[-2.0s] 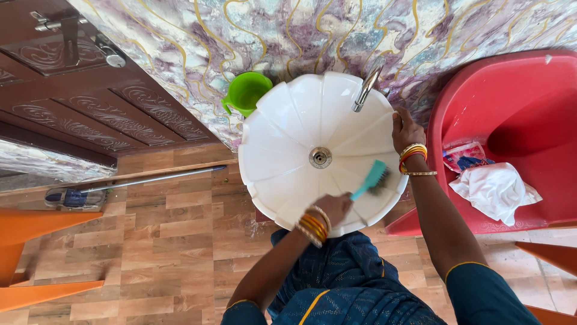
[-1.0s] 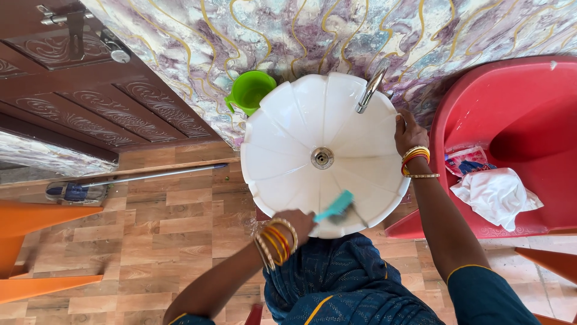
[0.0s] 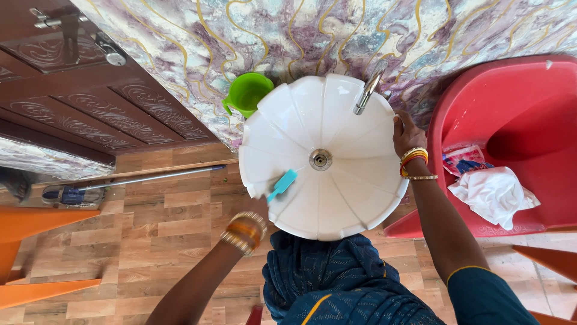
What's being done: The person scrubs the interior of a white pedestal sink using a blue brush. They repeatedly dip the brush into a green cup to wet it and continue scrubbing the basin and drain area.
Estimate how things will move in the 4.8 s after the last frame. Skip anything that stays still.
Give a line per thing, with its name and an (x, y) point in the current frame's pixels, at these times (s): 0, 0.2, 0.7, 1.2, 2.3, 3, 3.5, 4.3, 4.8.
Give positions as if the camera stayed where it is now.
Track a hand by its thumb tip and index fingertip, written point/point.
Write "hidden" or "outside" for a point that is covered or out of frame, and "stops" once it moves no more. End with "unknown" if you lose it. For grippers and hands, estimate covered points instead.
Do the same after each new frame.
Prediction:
blue scrub brush: (279, 189) (298, 177) (276, 161) (272, 149) (307, 161) (313, 125) (313, 118) (316, 156) (319, 160)
left hand: (266, 210)/(261, 205) (288, 194)/(283, 186) (268, 176)/(264, 182) (266, 160)/(262, 162) (302, 192)/(298, 178) (317, 163)/(306, 143) (315, 158)/(307, 140) (324, 189)/(311, 169) (331, 195)/(316, 175)

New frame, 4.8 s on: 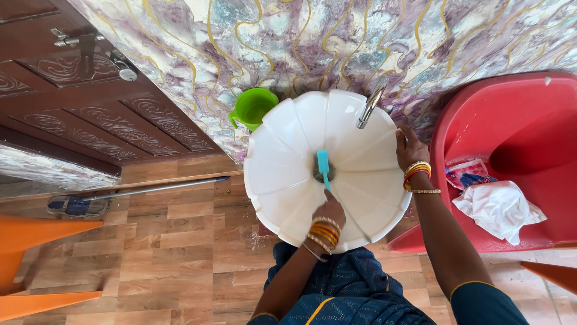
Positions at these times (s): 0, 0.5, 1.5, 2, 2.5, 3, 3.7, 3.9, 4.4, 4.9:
blue scrub brush: (324, 172) (326, 170) (324, 172) (325, 168) (343, 173) (327, 171) (342, 151) (357, 142) (365, 145) (365, 147)
left hand: (336, 207)/(321, 186) (341, 198)/(325, 181) (330, 201)/(319, 184) (332, 201)/(320, 182) (334, 209)/(328, 189) (323, 201)/(320, 181) (337, 187)/(331, 168) (352, 178)/(346, 158) (357, 179)/(354, 160) (363, 183)/(353, 163)

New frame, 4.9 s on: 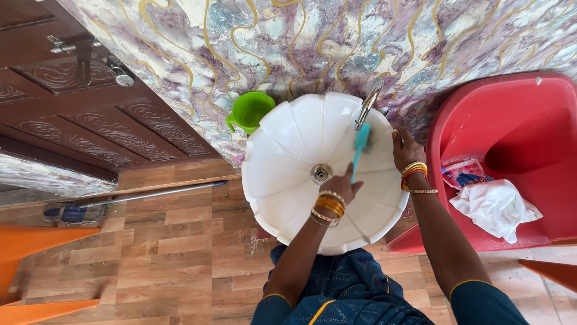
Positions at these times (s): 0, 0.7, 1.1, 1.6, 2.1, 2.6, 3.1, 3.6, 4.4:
blue scrub brush: (360, 147) (346, 199) (350, 176) (336, 175) (329, 175) (306, 169) (320, 175) (287, 163) (267, 149)
left hand: (359, 183)/(348, 164) (333, 232)/(330, 216) (348, 211)/(340, 191) (333, 210)/(327, 190) (328, 206)/(320, 188) (303, 204)/(298, 185) (317, 203)/(311, 186) (290, 198)/(282, 180) (267, 187)/(259, 170)

